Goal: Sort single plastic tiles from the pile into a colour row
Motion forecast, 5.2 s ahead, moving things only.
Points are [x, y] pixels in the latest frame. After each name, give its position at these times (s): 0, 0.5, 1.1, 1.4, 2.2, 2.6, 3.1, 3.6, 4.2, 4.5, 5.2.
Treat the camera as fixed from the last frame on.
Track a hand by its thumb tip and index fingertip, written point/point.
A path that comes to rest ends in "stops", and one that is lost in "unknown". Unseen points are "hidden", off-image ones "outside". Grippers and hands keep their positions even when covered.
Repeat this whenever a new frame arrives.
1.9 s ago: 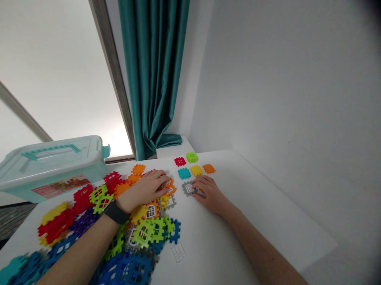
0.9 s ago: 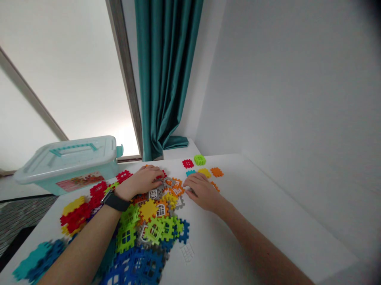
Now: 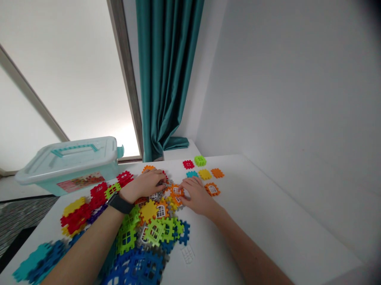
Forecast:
orange tile with white window: [177, 190] [180, 184] [182, 182] [184, 181] [183, 178] [183, 178] [184, 179] [183, 178] [186, 182] stops
left hand: [165, 185]/[164, 185] [173, 186]/[179, 180] [180, 182]/[176, 184] [182, 193]/[182, 175] [180, 187]/[177, 177] [180, 187]/[177, 177] [181, 189]/[179, 177] [180, 187]/[180, 175] [182, 184]/[182, 186] [182, 180]/[182, 187] [182, 179]/[180, 186]
right hand: [180, 196]/[180, 192] [187, 191]/[186, 184] [187, 186]/[187, 188] [189, 183]/[189, 187] [190, 186]/[185, 178] [190, 187]/[184, 181] [189, 187]/[185, 175] [191, 186]/[184, 180] [192, 184]/[186, 182] stops

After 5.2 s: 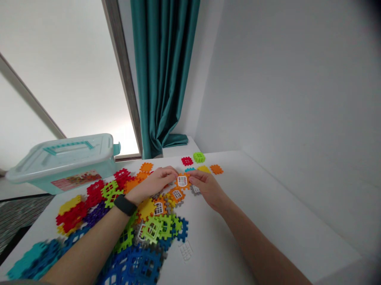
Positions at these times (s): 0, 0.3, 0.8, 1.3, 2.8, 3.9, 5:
orange tile with white window: [183, 181] [183, 179] [184, 178] [182, 179] [189, 175] [211, 185] [210, 184]
left hand: [180, 175]/[178, 183] [180, 176]/[176, 183] [180, 180]/[179, 183] [178, 187]/[177, 174] [182, 186]/[182, 176] [185, 199]/[185, 196] [185, 199]/[184, 196]
right hand: [187, 179]/[184, 178] [189, 177]/[186, 176] [191, 178]/[186, 178] [187, 186]/[183, 177] [193, 183]/[190, 177] [215, 190]/[215, 189] [214, 191]/[214, 189]

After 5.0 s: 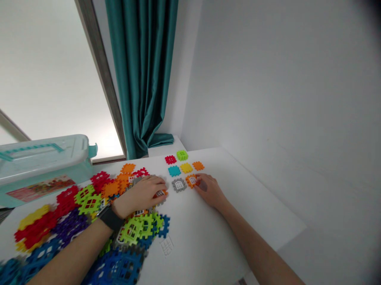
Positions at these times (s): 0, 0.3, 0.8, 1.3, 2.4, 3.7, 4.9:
solid yellow tile: [128, 211] [128, 211] [128, 211] [128, 211] [128, 208] [128, 199] [129, 200]
left hand: [167, 197]/[167, 194] [167, 196]/[168, 191] [154, 183]/[155, 183] [132, 197]/[134, 199] [118, 212]/[119, 211] [123, 210]/[121, 194] [124, 211]/[121, 194]
right hand: [196, 187]/[196, 185] [198, 184]/[195, 181] [173, 194]/[167, 194] [153, 202]/[144, 204] [135, 207]/[126, 201] [141, 205]/[132, 198] [141, 207]/[133, 207]

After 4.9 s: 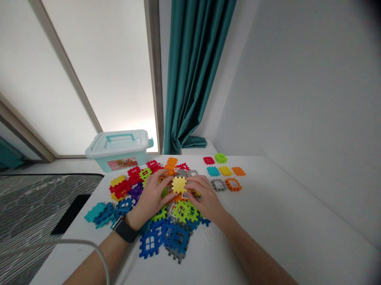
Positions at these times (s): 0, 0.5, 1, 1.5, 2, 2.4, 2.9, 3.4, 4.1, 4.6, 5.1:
left hand: [175, 192]/[174, 179] [176, 195]/[175, 181] [175, 195]/[174, 182] [171, 190]/[172, 187] [167, 184]/[169, 183] [168, 187]/[171, 185] [172, 192]/[172, 189] [167, 186]/[169, 184] [169, 189]/[173, 185] [173, 199]/[174, 186] [173, 189]/[176, 192]
right hand: [189, 192]/[184, 190] [187, 195]/[182, 187] [186, 195]/[182, 185] [186, 195]/[182, 187] [186, 196]/[181, 185] [184, 198]/[180, 189] [184, 197]/[182, 189] [186, 197]/[180, 189] [183, 200]/[179, 187] [185, 197]/[180, 189] [190, 186]/[187, 185]

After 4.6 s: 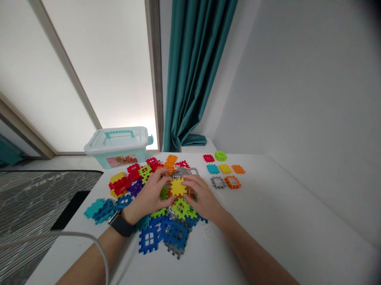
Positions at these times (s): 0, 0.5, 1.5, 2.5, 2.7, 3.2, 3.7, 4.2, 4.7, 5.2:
solid yellow tile: [178, 187] [183, 187] [180, 188] [180, 184] [181, 183] [180, 182] [185, 179] [200, 179] [223, 172] [225, 167]
left hand: [173, 196]/[174, 183] [173, 186]/[175, 189] [173, 182]/[174, 188] [175, 194]/[175, 180] [175, 193]/[175, 179] [175, 192]/[175, 178] [179, 191]/[179, 174] [198, 188]/[196, 175] [210, 192]/[208, 183] [208, 195]/[209, 187]
right hand: [185, 194]/[180, 186] [189, 184]/[187, 182] [188, 187]/[185, 186] [186, 193]/[182, 186] [186, 192]/[182, 185] [186, 191]/[180, 185] [191, 187]/[187, 180] [208, 187]/[203, 181] [229, 180]/[227, 176] [233, 172]/[231, 170]

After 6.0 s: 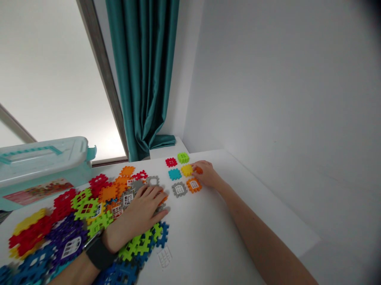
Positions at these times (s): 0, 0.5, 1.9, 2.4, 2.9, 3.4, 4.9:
left hand: [166, 210]/[168, 198] [167, 210]/[169, 198] [166, 210]/[168, 197] [165, 211]/[168, 198] [165, 210]/[168, 198] [156, 198]/[157, 189] [146, 191]/[147, 186]
right hand: [194, 174]/[193, 172] [193, 174]/[193, 173] [194, 175]/[192, 173] [194, 175]/[192, 173] [195, 173]/[193, 170] [181, 182]/[177, 180] [164, 201]/[160, 197]

